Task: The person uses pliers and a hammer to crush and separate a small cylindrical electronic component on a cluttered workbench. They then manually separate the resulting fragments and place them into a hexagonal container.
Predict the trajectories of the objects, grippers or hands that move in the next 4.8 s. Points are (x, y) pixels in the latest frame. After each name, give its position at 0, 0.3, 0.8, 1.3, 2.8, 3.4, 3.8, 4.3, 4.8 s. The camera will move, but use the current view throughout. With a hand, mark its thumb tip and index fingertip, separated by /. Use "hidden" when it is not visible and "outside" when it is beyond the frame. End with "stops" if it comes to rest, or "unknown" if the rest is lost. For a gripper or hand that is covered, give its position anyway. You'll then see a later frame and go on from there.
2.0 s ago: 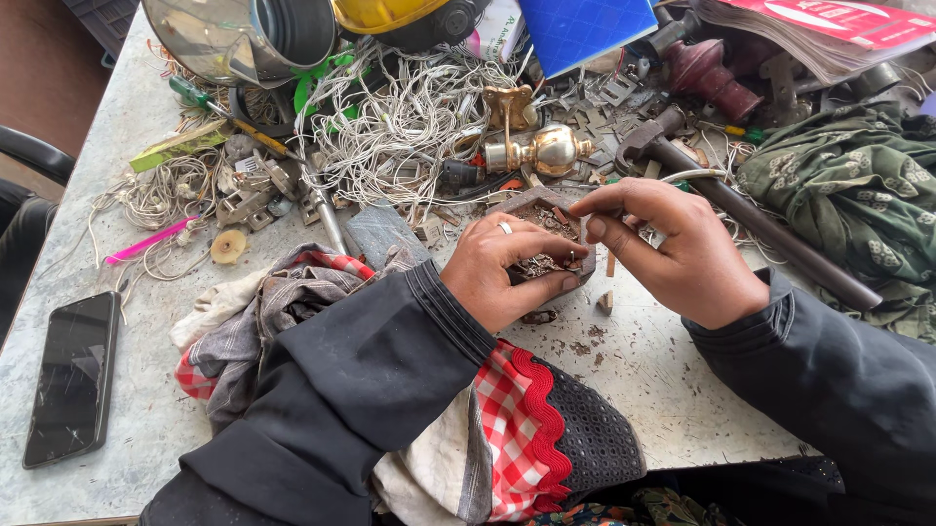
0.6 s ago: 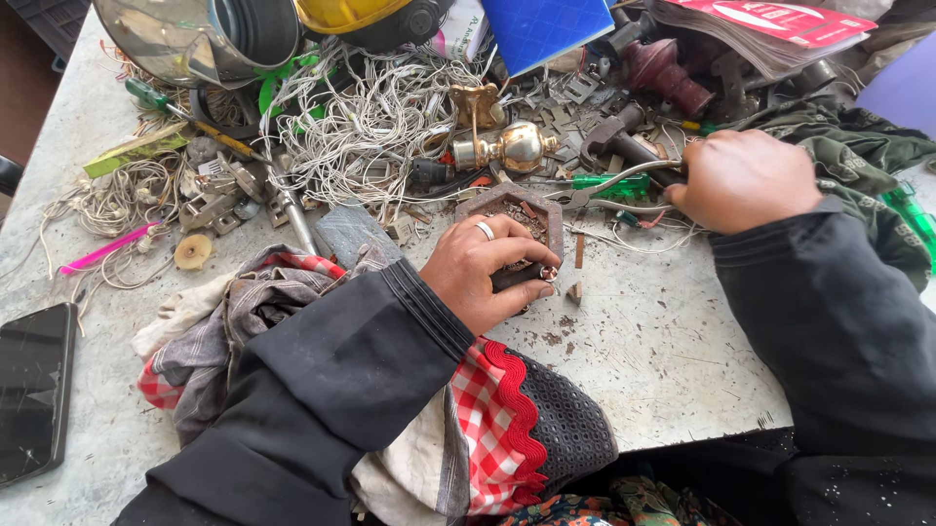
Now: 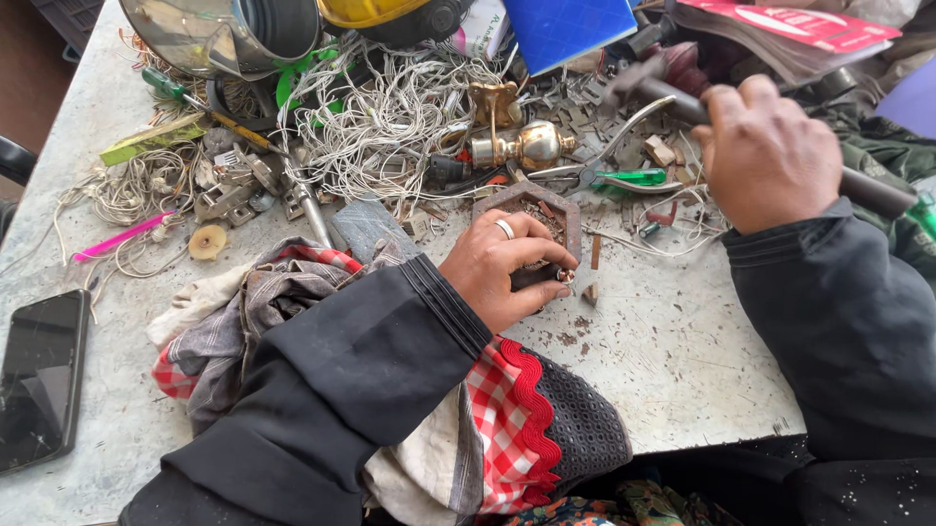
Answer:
claw hammer: (717, 123) (715, 55) (698, 169) (642, 170) (635, 202) (657, 196) (652, 218) (658, 172) (650, 167)
small cylindrical electronic component: (565, 275) (529, 265) (506, 249) (518, 228) hidden (535, 246) (528, 247) (518, 249) (519, 255)
left hand: (560, 295)/(568, 265) (529, 288)/(531, 259) (507, 270)/(505, 242) (520, 246)/(518, 220) (531, 254)/(528, 220) (536, 268)/(531, 235) (532, 285)/(529, 253) (514, 263)/(500, 246) (518, 272)/(523, 248)
right hand: (696, 138)/(718, 106) (706, 66)/(718, 21) (678, 201)/(638, 146) (656, 200)/(617, 155) (677, 224)/(640, 181) (695, 222)/(654, 182) (690, 246)/(649, 203) (664, 201)/(644, 150) (652, 193)/(635, 140)

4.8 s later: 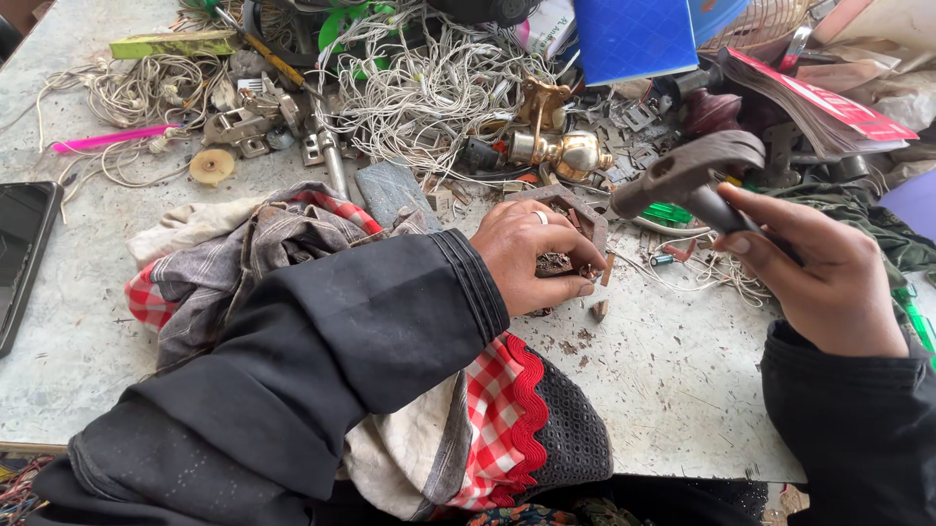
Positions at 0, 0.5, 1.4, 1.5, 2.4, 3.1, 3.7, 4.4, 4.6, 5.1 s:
claw hammer: (727, 219) (708, 255) (786, 286) stops
metal pliers: (654, 225) (654, 225) (654, 225) (687, 210) (697, 196) (622, 245) (625, 251) (602, 255) stops
small cylindrical electronic component: (591, 273) (593, 237) (631, 251) (631, 251) (610, 218) (590, 196) (579, 180) (615, 200) (623, 205) (629, 209)
left hand: (587, 289)/(596, 267) (586, 261)/(605, 223) (630, 273)/(637, 241) (625, 267)/(634, 236) (604, 232)/(610, 205) (585, 211)/(592, 182) (579, 199)/(579, 169) (613, 226)/(620, 191) (620, 228)/(627, 194) (627, 229)/(643, 196)
right hand: (734, 244)/(729, 191) (708, 249)/(699, 232) (771, 227)/(769, 214) (797, 215)/(795, 208) (764, 244)/(750, 230) (699, 302)/(653, 284) (715, 304)/(666, 306) (698, 297)/(655, 304) (706, 296)/(664, 305) (710, 293)/(672, 304)

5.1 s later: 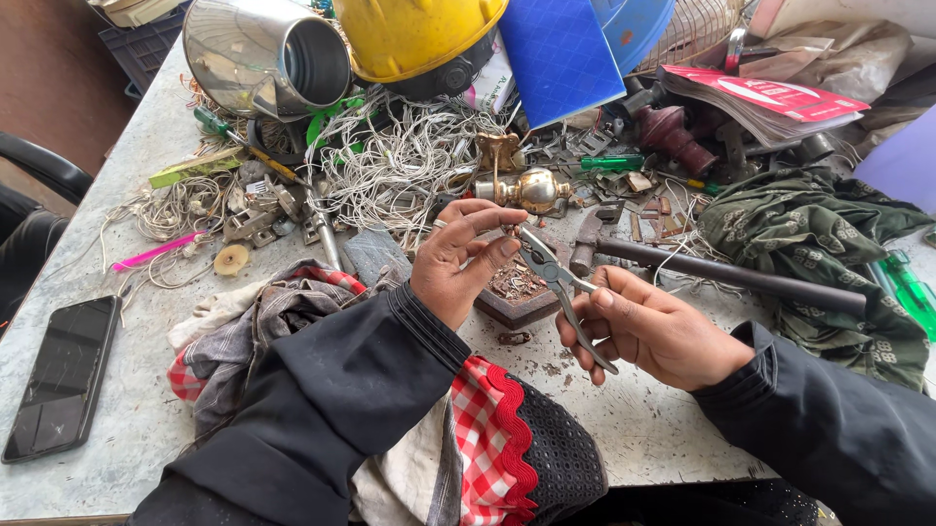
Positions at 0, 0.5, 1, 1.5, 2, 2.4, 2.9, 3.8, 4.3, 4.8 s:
metal pliers: (557, 275) (563, 253) (529, 271) (563, 307) (551, 300) (539, 292) (535, 288) (537, 288) (531, 297) (514, 319)
small cylindrical electronic component: (516, 229) (532, 192) (519, 204) (575, 256) (565, 238) (559, 238) (563, 239) (566, 229) (551, 235) (530, 262)
left hand: (517, 247)/(522, 217) (553, 280)/(587, 272) (528, 267)/(562, 289) (562, 316)/(595, 348) (543, 305)/(584, 329) (532, 291)/(573, 339) (531, 288)/(542, 338) (516, 274)/(537, 332) (509, 289)/(527, 346) (496, 311)/(513, 362)
right hand: (605, 291)/(581, 306) (616, 272)/(581, 283) (585, 297)/(568, 322) (585, 269)/(571, 239) (580, 246)/(568, 229) (573, 246)/(561, 227) (575, 248)/(557, 233) (579, 240)/(561, 218) (612, 219)/(600, 186) (609, 240)/(612, 208)

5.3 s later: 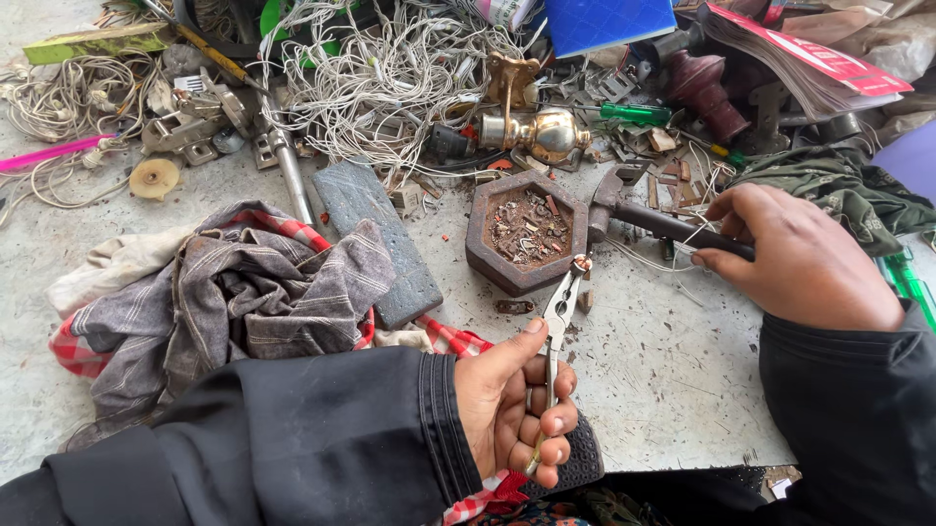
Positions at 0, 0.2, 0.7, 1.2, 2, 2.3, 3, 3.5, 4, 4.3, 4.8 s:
claw hammer: (702, 238) (700, 238) (760, 228) (726, 200) (822, 153) (722, 219) (718, 263) (809, 176) (694, 245) (708, 239) (709, 236)
left hand: (535, 315)/(561, 389) (534, 320)/(564, 391) (531, 338)/(577, 397) (530, 328)/(571, 389) (531, 325)/(570, 382) (533, 320)/(572, 377) stops
right hand: (699, 257)/(721, 219) (700, 261)/(709, 205) (739, 235)/(766, 138) (719, 232)/(717, 163) (779, 194)/(800, 160) (740, 263)/(726, 186) (751, 273)/(725, 221) (793, 227)/(769, 178) (727, 272)/(692, 213) (736, 281)/(706, 214) (724, 271)/(697, 201)

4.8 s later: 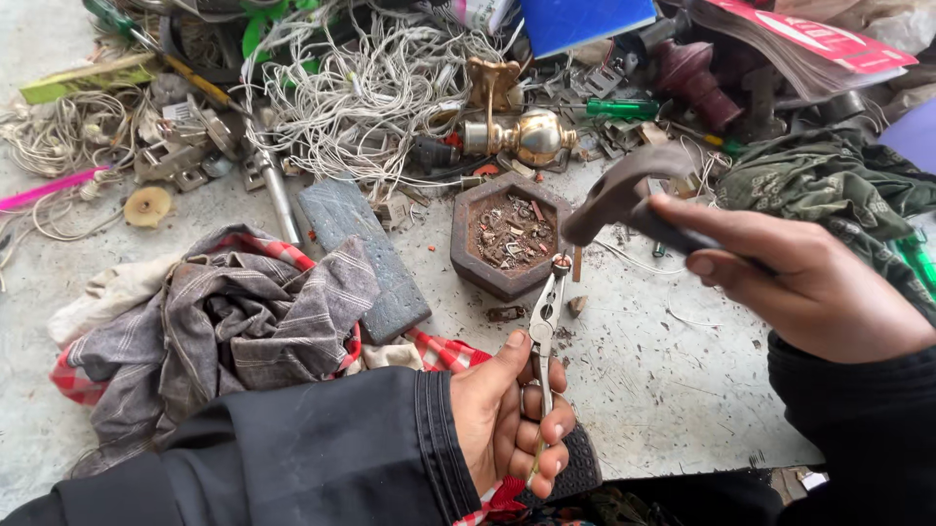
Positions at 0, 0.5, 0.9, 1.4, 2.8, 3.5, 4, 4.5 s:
claw hammer: (684, 237) (669, 229) (724, 182) (666, 244) (759, 164) (772, 160) (724, 201) (662, 235)
left hand: (513, 332)/(558, 385) (517, 328)/(567, 354) (516, 319)/(551, 355) (523, 328)/(557, 363) (523, 319)/(562, 356) (515, 316)/(555, 351) stops
right hand: (702, 273)/(669, 202) (691, 270)/(662, 197) (734, 248)/(715, 166) (717, 286)/(678, 218) (755, 223)/(741, 145) (756, 230)/(743, 154) (726, 252)/(713, 178) (667, 276)/(643, 198)

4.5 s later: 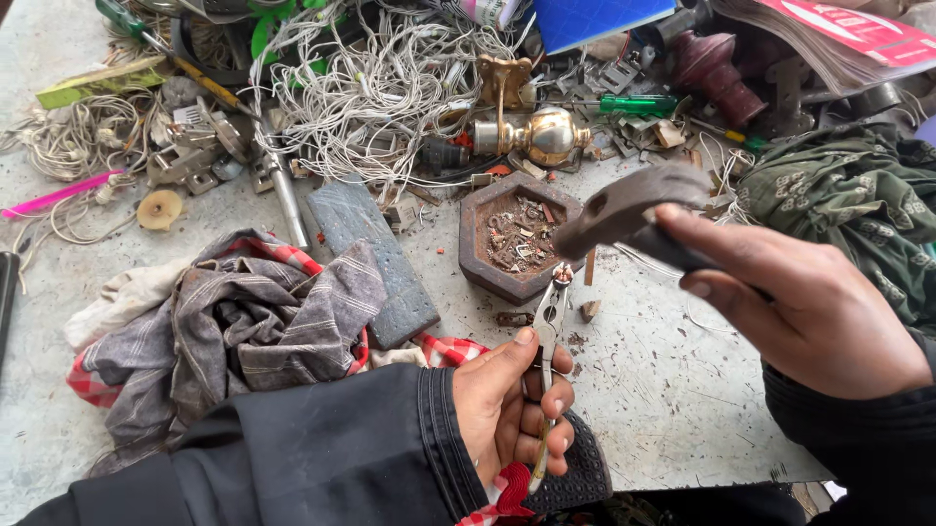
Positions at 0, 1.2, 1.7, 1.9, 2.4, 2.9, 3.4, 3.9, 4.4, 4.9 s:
claw hammer: (684, 251) (682, 263) (715, 269) (764, 200) (634, 239) (584, 216) (577, 192) (642, 185) (664, 208) (667, 234)
metal pliers: (547, 333) (546, 345) (549, 347) (549, 344) (529, 348) (523, 349) (528, 316) (523, 306) (523, 308) (529, 315)
small cylindrical electronic component: (563, 273) (561, 281) (566, 280) (567, 281) (549, 284) (543, 285) (544, 250) (539, 241) (541, 244) (546, 252)
left hand: (521, 329)/(563, 366) (522, 334)/(558, 386) (529, 336)/(561, 386) (529, 335)/(564, 387) (524, 344)/(541, 393) (506, 342)/(538, 388) (509, 308)/(541, 347) (506, 309)/(538, 350) (504, 313)/(536, 348) (512, 312)/(545, 357)
right hand: (689, 295)/(664, 212) (714, 316)/(688, 237) (747, 311)/(703, 236) (783, 252)/(783, 166) (645, 278)/(624, 201) (596, 249)/(573, 178) (595, 228)/(574, 150) (646, 222)/(650, 191) (669, 246)/(669, 189) (663, 266)/(667, 205)

